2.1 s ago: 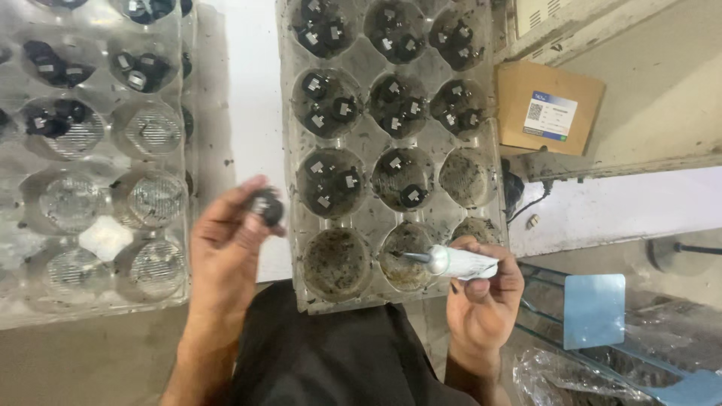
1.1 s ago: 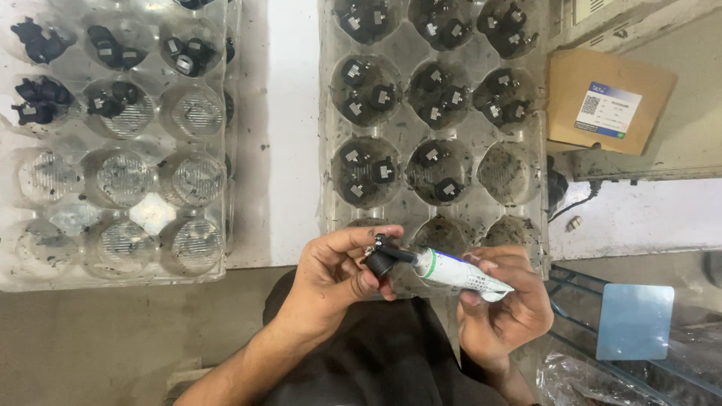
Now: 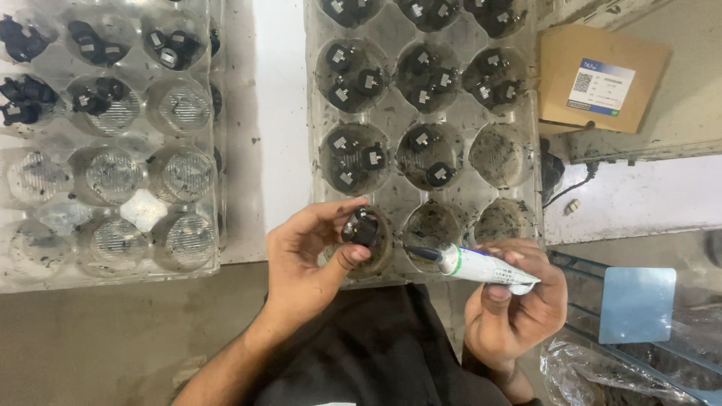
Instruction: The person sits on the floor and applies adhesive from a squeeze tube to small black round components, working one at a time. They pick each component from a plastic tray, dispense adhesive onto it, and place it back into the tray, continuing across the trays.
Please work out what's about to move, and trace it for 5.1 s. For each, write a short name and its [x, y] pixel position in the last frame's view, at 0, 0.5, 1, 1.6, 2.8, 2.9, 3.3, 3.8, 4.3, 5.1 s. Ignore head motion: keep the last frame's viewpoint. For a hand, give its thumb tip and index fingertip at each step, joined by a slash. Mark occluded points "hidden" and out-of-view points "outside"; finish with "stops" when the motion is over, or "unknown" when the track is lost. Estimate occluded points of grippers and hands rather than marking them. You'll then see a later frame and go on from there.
white and blue adhesive tube: [479, 267] [463, 286] [451, 293] [453, 295] [661, 253] [675, 248] [701, 247] [562, 216] [555, 211] [576, 202]
small black round component: [360, 228] [361, 247] [362, 252] [361, 249] [420, 153] [413, 153] [432, 158] stops
black cloth rag: [551, 170] [551, 170] [551, 170] [551, 170] [551, 170] [551, 170] [551, 170] [557, 174] [519, 179] [542, 170]
left hand: [371, 245]/[359, 203] [367, 253]/[355, 219] [366, 260]/[355, 224] [366, 255]/[354, 220] [432, 164]/[412, 150] [423, 165]/[402, 149] [450, 184]/[433, 155] [541, 194]/[549, 177] [524, 175]/[526, 175] [528, 176]/[548, 154]
right hand: [493, 287]/[512, 259] [476, 293]/[500, 277] [454, 304]/[488, 293] [458, 303]/[489, 294] [691, 273]/[686, 256] [707, 267]/[699, 252] outside/[721, 251] [572, 221]/[574, 215] [545, 206]/[557, 197] [594, 208]/[586, 202]

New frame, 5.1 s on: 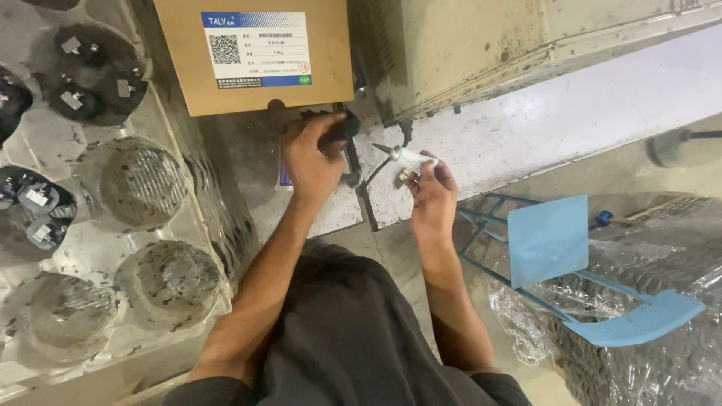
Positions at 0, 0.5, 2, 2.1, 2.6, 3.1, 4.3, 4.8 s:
white and blue adhesive tube: [411, 159] [405, 189] [265, 238] [246, 245] [74, 239] [23, 296] outside outside
black cloth rag: [333, 138] [317, 135] stops
left hand: [334, 144]/[338, 115] [354, 253]/[342, 201] unknown
right hand: [427, 163]/[423, 155] [433, 188]/[410, 177] [279, 272]/[276, 247] [254, 280]/[263, 245] [102, 245]/[87, 229] [30, 330]/[53, 280] outside outside

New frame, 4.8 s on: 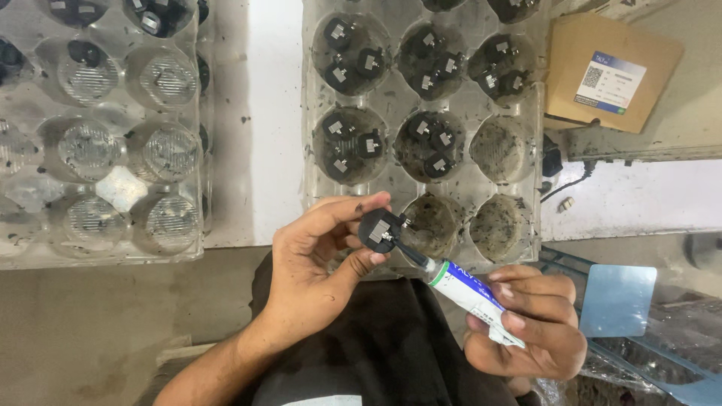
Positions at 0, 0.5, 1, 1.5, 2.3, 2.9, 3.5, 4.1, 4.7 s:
white and blue adhesive tube: [466, 293] [482, 286] [480, 289] [483, 290] [613, 284] [585, 213] [507, 219] [600, 236] [481, 286]
small black round component: [380, 230] [397, 245] [402, 246] [401, 243] [462, 174] [497, 134] stops
small black round component: [86, 53] [86, 53] [86, 53] [86, 53] hidden hidden [92, 55] [230, 142] [372, 229]
left hand: [378, 254]/[378, 203] [396, 264]/[398, 214] [394, 265]/[408, 225] [386, 255]/[410, 224] [466, 138]/[475, 133] [154, 70]/[145, 42] [79, 64]/[82, 34] [243, 158]/[215, 129] [374, 248]/[372, 199]
right hand: [471, 309]/[513, 309] [491, 304]/[537, 309] [488, 302]/[532, 308] [491, 299]/[533, 307] [645, 305]/[646, 286] [604, 234]/[590, 215] [534, 244]/[519, 213] [594, 269]/[621, 250] [495, 307]/[532, 296]

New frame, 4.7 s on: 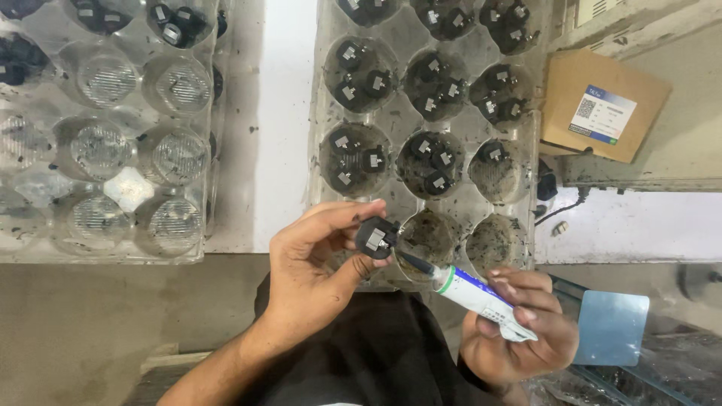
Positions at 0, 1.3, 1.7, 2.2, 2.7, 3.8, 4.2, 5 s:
white and blue adhesive tube: [476, 295] [463, 310] [491, 303] [473, 298] [502, 256] [561, 247] [622, 254] [559, 238]
small black round component: [377, 237] [389, 247] [402, 257] [403, 255] [405, 246] [511, 196] [486, 194] hidden
black cloth rag: [546, 184] [546, 184] [546, 184] [546, 184] [546, 184] [546, 184] [546, 184] [514, 197]
left hand: [377, 255]/[378, 209] [392, 270]/[391, 219] [396, 275]/[402, 234] [393, 274]/[403, 240] [392, 268]/[395, 229] [468, 212]/[491, 181] [450, 198]/[461, 189] [530, 184]/[530, 184]
right hand: [488, 315]/[523, 306] [467, 319]/[506, 325] [503, 321]/[539, 323] [480, 314]/[518, 317] [530, 269]/[523, 251] [571, 262]/[562, 249] [626, 271]/[626, 256] [555, 254]/[553, 242]

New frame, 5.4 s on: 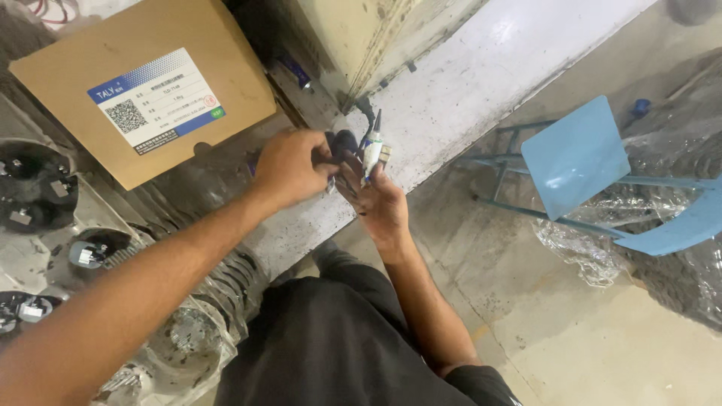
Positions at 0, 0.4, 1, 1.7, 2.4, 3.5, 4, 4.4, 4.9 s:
white and blue adhesive tube: [371, 155] [357, 150] [374, 157] [387, 148] [372, 155] [184, 242] [246, 242] [302, 282] outside
black cloth rag: [337, 150] [325, 165] [338, 186] [323, 191] [258, 172] stops
left hand: [331, 166]/[323, 155] [317, 169]/[313, 144] [349, 195]/[349, 183] [337, 207]/[340, 193] [271, 224]/[272, 162] outside outside unknown
right hand: [380, 167]/[359, 152] [370, 163]/[349, 156] [387, 179]/[355, 160] [397, 157]/[370, 141] [383, 174]/[368, 152] [202, 262]/[198, 244] [265, 267]/[264, 245] [310, 317]/[319, 279] outside

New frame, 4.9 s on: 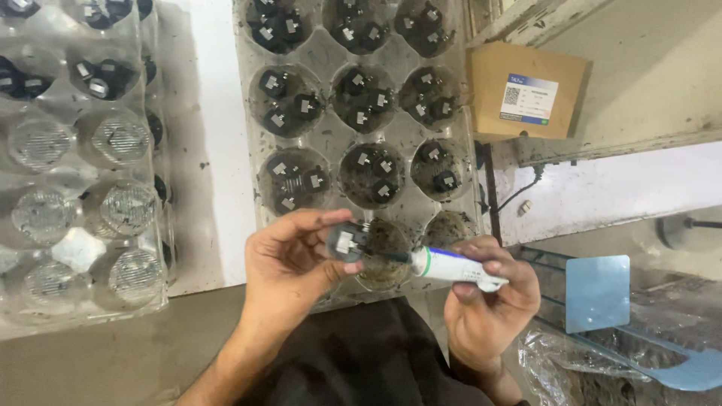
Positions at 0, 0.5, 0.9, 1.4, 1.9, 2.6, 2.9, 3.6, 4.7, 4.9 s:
white and blue adhesive tube: [451, 266] [452, 300] [444, 306] [447, 307] [456, 309] [455, 309] [454, 305] [592, 285] [512, 220] [480, 225]
small black round component: [346, 241] [356, 258] [358, 266] [358, 265] [366, 270] [379, 278] [376, 276] [419, 177] [429, 180] [429, 180]
left hand: [348, 261]/[335, 217] [355, 278]/[355, 231] [358, 287]/[356, 240] [361, 287]/[357, 240] [372, 292]/[363, 243] [378, 299]/[388, 259] [372, 291]/[384, 256] [425, 191]/[401, 175] [91, 90]/[70, 72] [126, 80]/[100, 58]
right hand: [460, 287]/[489, 267] [454, 313]/[489, 307] [442, 317]/[479, 317] [452, 320]/[483, 323] [465, 328]/[496, 327] [462, 326]/[493, 331] [462, 317]/[493, 320] [615, 301]/[630, 301] [537, 232]/[536, 225] [499, 243]/[506, 224]

